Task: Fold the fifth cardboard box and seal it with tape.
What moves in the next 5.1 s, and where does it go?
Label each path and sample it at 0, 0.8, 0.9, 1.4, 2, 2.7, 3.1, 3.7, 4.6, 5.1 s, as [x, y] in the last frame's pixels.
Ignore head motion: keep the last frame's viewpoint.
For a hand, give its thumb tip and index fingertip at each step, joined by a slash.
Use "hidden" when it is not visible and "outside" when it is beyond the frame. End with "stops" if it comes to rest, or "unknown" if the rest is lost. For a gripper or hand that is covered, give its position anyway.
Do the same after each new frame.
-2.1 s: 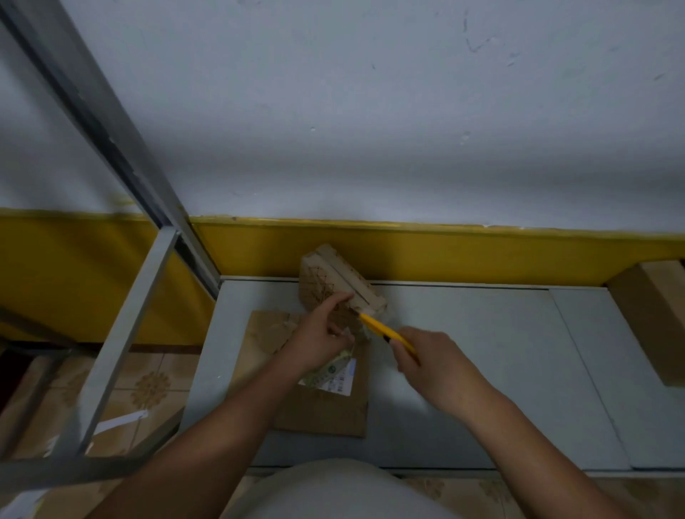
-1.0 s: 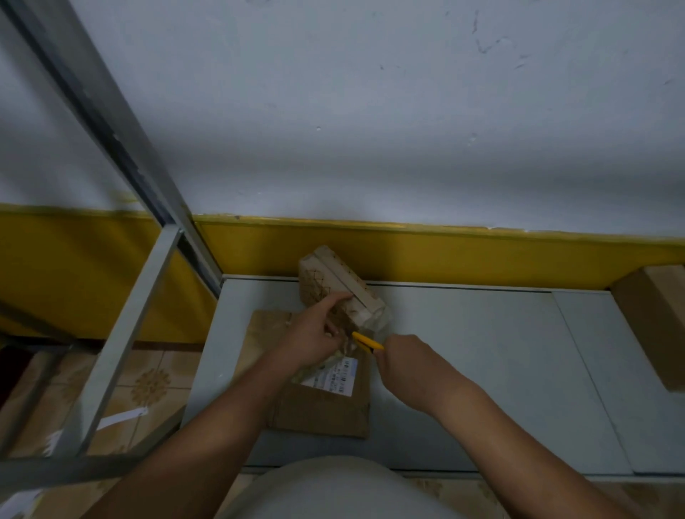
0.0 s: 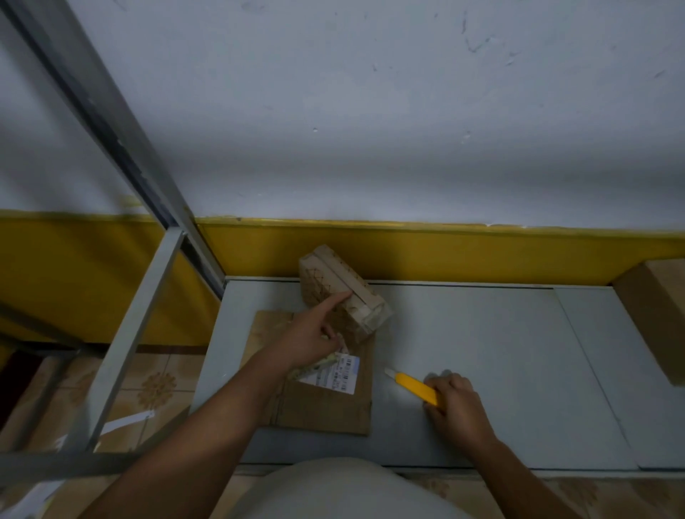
small patterned cardboard box: [342, 291] [334, 289] [334, 289] [333, 293] [335, 291] [349, 296] [344, 299] [342, 298] [361, 304] [359, 302]
roll of clear tape: [314, 364] [312, 370] [306, 371] [284, 353] [282, 360] [278, 374] stops
left hand: [343, 340]/[352, 292] [344, 342]/[347, 292] [337, 335]/[335, 287] [310, 369]/[324, 346] [329, 334]/[320, 306] [340, 335]/[332, 303] [332, 334]/[329, 301] [327, 331]/[326, 321] [321, 328]/[326, 320] [316, 324]/[325, 324]
right hand: [429, 412]/[429, 388] [349, 324]/[355, 306] [350, 325]/[355, 306] [350, 322]/[355, 304] [356, 306]/[355, 299] [354, 335]/[358, 317] [356, 337]/[355, 319] [359, 333]/[363, 319] [359, 349]/[363, 346] [366, 343]/[359, 315]

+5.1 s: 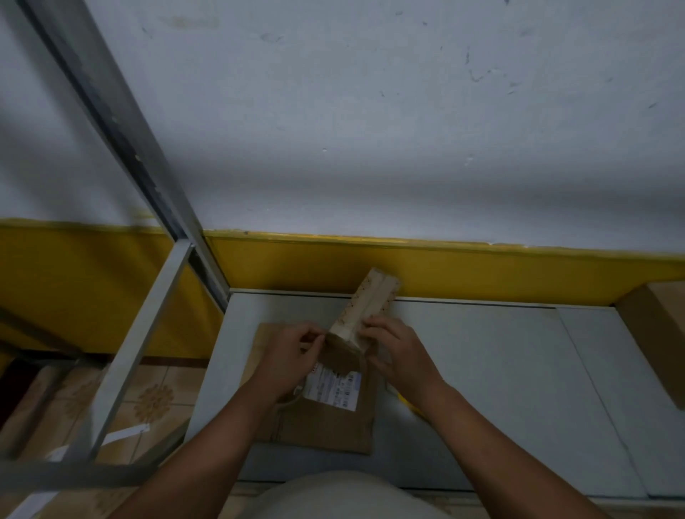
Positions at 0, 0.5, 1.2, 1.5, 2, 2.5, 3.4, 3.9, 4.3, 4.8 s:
small patterned cardboard box: [363, 317] [354, 315] [355, 313] [356, 313] [355, 310] [369, 331] [378, 307] stops
left hand: [319, 338]/[328, 338] [317, 344]/[326, 339] [326, 348]/[328, 341] [328, 347]/[322, 350] [348, 326]/[344, 314] [339, 315]/[347, 301] [374, 316]/[360, 292] [362, 307]/[355, 297] [382, 323]/[357, 290] [376, 320]/[358, 299]
right hand: [369, 359]/[363, 330] [351, 355]/[352, 330] [355, 357]/[356, 333] [356, 357]/[357, 334] [354, 362]/[353, 330] [403, 352]/[385, 294] [384, 311]/[385, 304] [392, 306]/[407, 298] [374, 344]/[383, 312] [365, 342]/[385, 314]

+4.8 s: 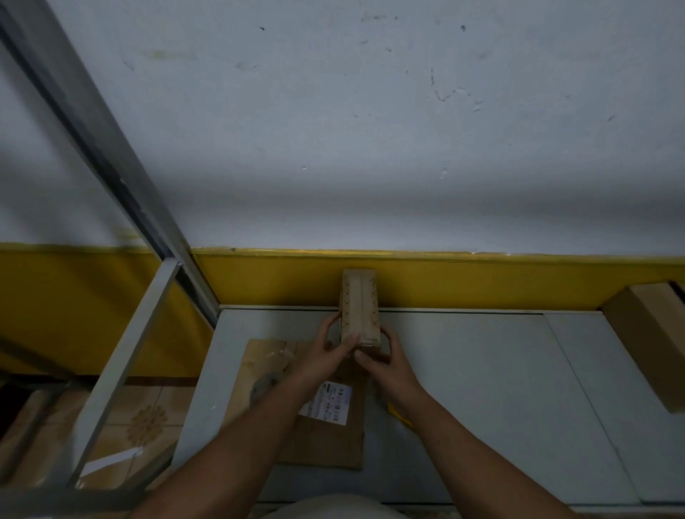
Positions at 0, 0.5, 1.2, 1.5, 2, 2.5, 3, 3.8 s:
small patterned cardboard box: [360, 316] [347, 319] stops
roll of clear tape: [268, 391] [268, 391] [268, 391] [270, 398] [266, 401] [266, 373] [281, 383] [285, 351]
left hand: [361, 332]/[344, 311] [344, 328]/[334, 321] [331, 313]/[336, 315] [291, 356]/[286, 361] [288, 408]/[291, 400] [298, 381]/[304, 381] [317, 374]/[308, 390] [320, 337]/[293, 352]
right hand: [351, 354]/[372, 325] [363, 331]/[351, 331] [355, 324]/[364, 320] [377, 339]/[371, 340] [333, 388]/[333, 401] [308, 373]/[310, 343] [342, 354]/[336, 355] [374, 337]/[372, 340]

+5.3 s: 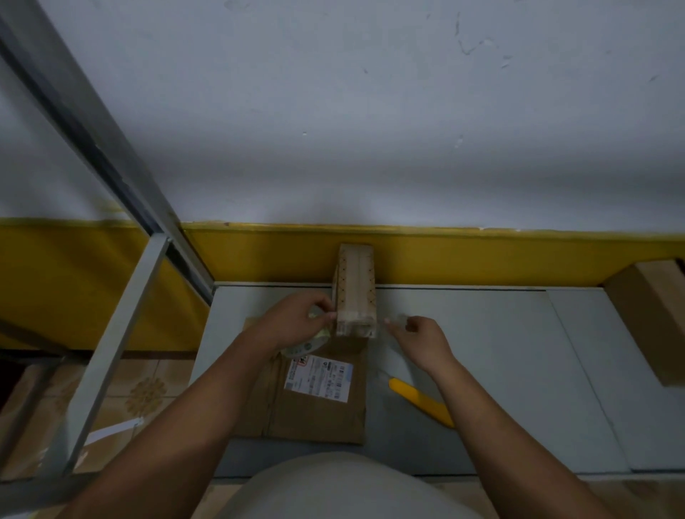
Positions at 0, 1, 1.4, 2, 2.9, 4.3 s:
small patterned cardboard box: [354, 294] [341, 293] [344, 292] [331, 294] [336, 294] [339, 291]
yellow utility knife: [421, 401] [356, 299] [370, 291] [369, 289] [376, 363] [361, 360]
roll of clear tape: [305, 335] [284, 340] [298, 355] [311, 374] [305, 375] [296, 373]
left hand: [335, 314]/[336, 315] [313, 317]/[298, 327] [323, 327]/[322, 337] [340, 330]/[336, 342] [333, 342]/[335, 293] [331, 340]/[341, 292]
right hand: [385, 321]/[404, 320] [331, 314]/[342, 308] [337, 316]/[366, 297] [345, 317]/[365, 296] [369, 342]/[366, 369] [346, 332]/[350, 365]

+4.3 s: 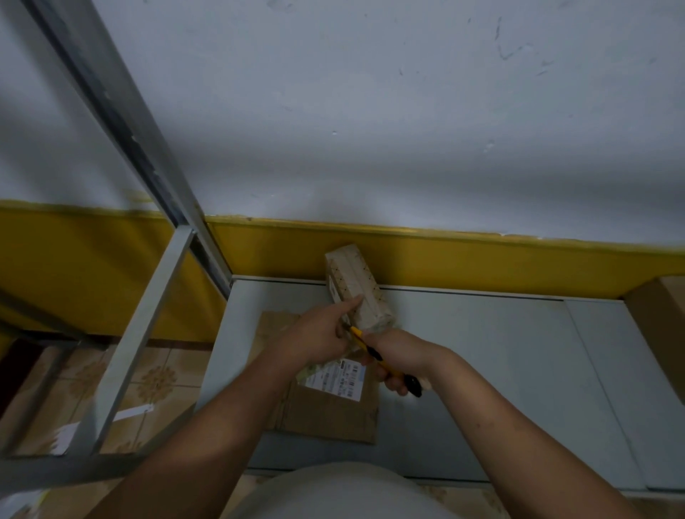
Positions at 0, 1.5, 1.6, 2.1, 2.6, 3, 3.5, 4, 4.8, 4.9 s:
yellow utility knife: [380, 360] [386, 376] [388, 380] [375, 389] [421, 389] stops
roll of clear tape: [312, 369] [319, 381] [321, 381] [323, 374] [311, 365] [304, 360] [297, 355] [310, 371] stops
left hand: [349, 339]/[360, 291] [352, 341]/[364, 290] [353, 341]/[364, 291] [342, 343]/[365, 289] [340, 346]/[355, 290] [334, 335]/[341, 285] [332, 367]/[342, 331] [349, 325]/[349, 324] [339, 316]/[338, 305] [348, 313]/[346, 304]
right hand: [365, 331]/[367, 364] [367, 346]/[370, 379] [369, 348]/[372, 380] [369, 387]/[385, 411] [407, 391]/[412, 363] [367, 322]/[364, 300] [376, 325]/[372, 302] stops

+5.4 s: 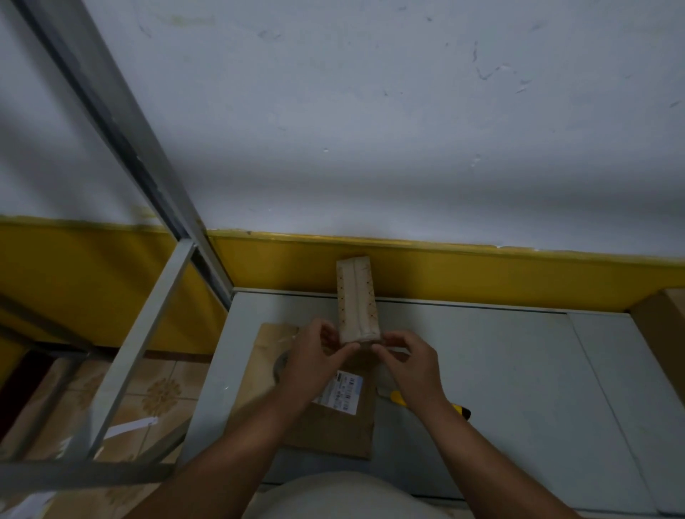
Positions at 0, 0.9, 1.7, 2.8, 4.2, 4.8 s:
small patterned cardboard box: [358, 305] [355, 305] [356, 308] [364, 306] [356, 292] [368, 294]
left hand: [356, 345]/[339, 335] [343, 350]/[343, 351] [335, 338]/[335, 343] [356, 346]/[365, 327] [337, 318]/[292, 260] [327, 278]/[323, 252]
right hand: [376, 349]/[381, 338] [383, 346]/[382, 337] [380, 340]/[379, 333] [385, 347]/[376, 330] [377, 326]/[374, 315] [403, 308]/[431, 281]

